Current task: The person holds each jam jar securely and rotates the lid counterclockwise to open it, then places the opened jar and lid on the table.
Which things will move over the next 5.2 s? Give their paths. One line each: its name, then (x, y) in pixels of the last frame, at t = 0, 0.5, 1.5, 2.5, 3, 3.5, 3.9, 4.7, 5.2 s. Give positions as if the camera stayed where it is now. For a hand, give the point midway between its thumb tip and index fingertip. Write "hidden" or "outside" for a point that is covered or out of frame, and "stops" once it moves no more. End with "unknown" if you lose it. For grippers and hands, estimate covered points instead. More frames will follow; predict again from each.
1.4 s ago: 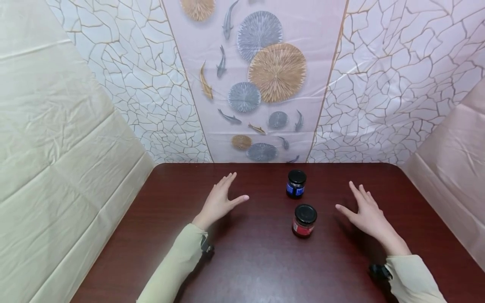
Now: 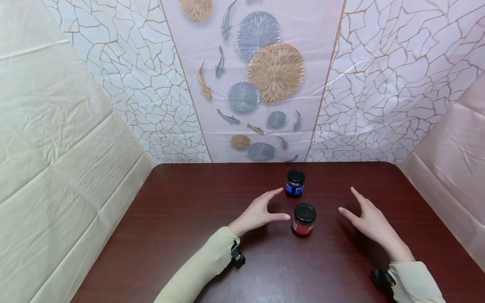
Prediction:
red-labeled glass jam jar: (303, 222) (303, 222) (304, 222) (293, 201) (286, 182) (282, 184) (283, 192) (286, 200) (286, 201)
black jar lid with white lining: (305, 212) (305, 212) (306, 213) (294, 189) (290, 171) (287, 172) (289, 181) (294, 189) (294, 188)
left hand: (290, 201) (302, 210) (312, 222) (301, 200) (295, 183) (291, 186) (294, 193) (299, 200) (299, 199)
right hand: (348, 197) (350, 199) (350, 199) (354, 198) (353, 197) (353, 195) (347, 188) (314, 168) (297, 179)

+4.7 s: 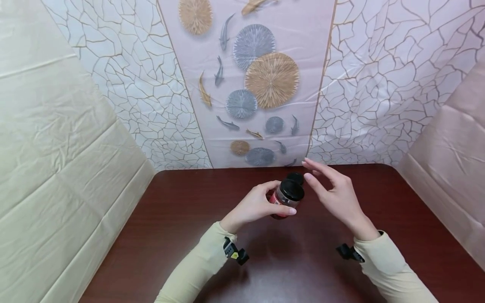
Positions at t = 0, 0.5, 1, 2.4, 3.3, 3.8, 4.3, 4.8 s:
red-labeled glass jam jar: (284, 201) (284, 202) (284, 203) (282, 210) (279, 199) (281, 203) (282, 210) (284, 217)
black jar lid with white lining: (292, 190) (292, 189) (292, 190) (290, 199) (288, 190) (291, 194) (290, 200) (291, 207)
left hand: (297, 200) (297, 200) (297, 201) (295, 211) (294, 199) (296, 203) (295, 211) (295, 217)
right hand: (310, 169) (294, 180) (290, 187) (288, 199) (290, 189) (287, 190) (286, 200) (286, 205)

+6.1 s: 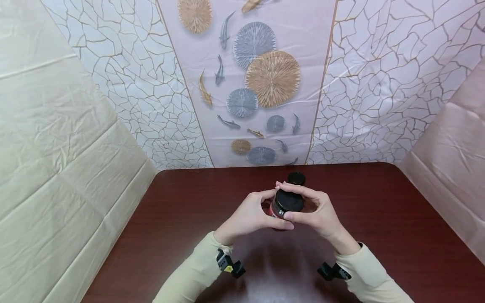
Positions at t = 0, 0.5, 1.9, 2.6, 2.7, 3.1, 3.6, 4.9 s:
red-labeled glass jam jar: (283, 210) (287, 234) (277, 214) (277, 214) (278, 215) (278, 215) (274, 212) (274, 212)
black jar lid with white lining: (289, 200) (291, 217) (287, 206) (287, 207) (288, 208) (288, 207) (285, 204) (284, 204)
left hand: (296, 211) (296, 230) (292, 215) (291, 217) (291, 218) (292, 218) (289, 213) (288, 213)
right hand: (286, 200) (289, 217) (287, 206) (286, 208) (283, 208) (284, 205) stops

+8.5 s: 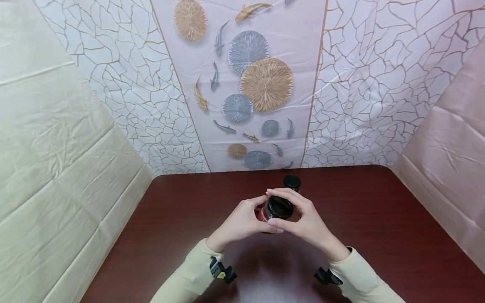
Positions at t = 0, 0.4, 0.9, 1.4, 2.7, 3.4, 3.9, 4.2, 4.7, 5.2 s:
red-labeled glass jam jar: (271, 214) (270, 214) (267, 212) (267, 212) (267, 213) (266, 217) stops
black jar lid with white lining: (280, 207) (279, 207) (276, 204) (275, 204) (275, 205) (275, 209) (276, 211) (278, 208) (282, 202) (287, 197)
left hand: (284, 216) (281, 219) (281, 212) (280, 212) (280, 214) (280, 217) (280, 219) (279, 218) (276, 218) (275, 220)
right hand: (274, 206) (272, 205) (277, 203) (275, 204) (275, 205) (271, 208) (273, 211) (275, 208) (280, 202) (285, 197)

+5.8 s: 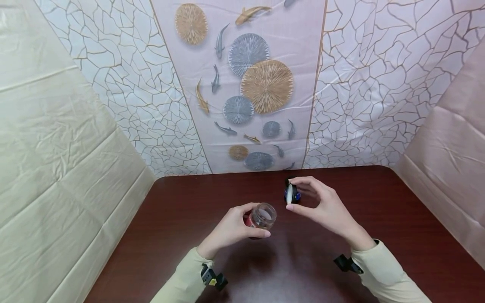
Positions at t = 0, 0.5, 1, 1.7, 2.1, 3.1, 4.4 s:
red-labeled glass jam jar: (260, 219) (258, 219) (257, 218) (253, 217) (250, 216) (248, 216) (245, 214)
black jar lid with white lining: (292, 193) (298, 189) (307, 188) (319, 186) (330, 185) (348, 190) (358, 197)
left hand: (273, 218) (269, 217) (267, 217) (264, 216) (261, 215) (260, 214) (256, 213)
right hand: (293, 195) (301, 189) (310, 186) (322, 184) (334, 183) (353, 188) (362, 193)

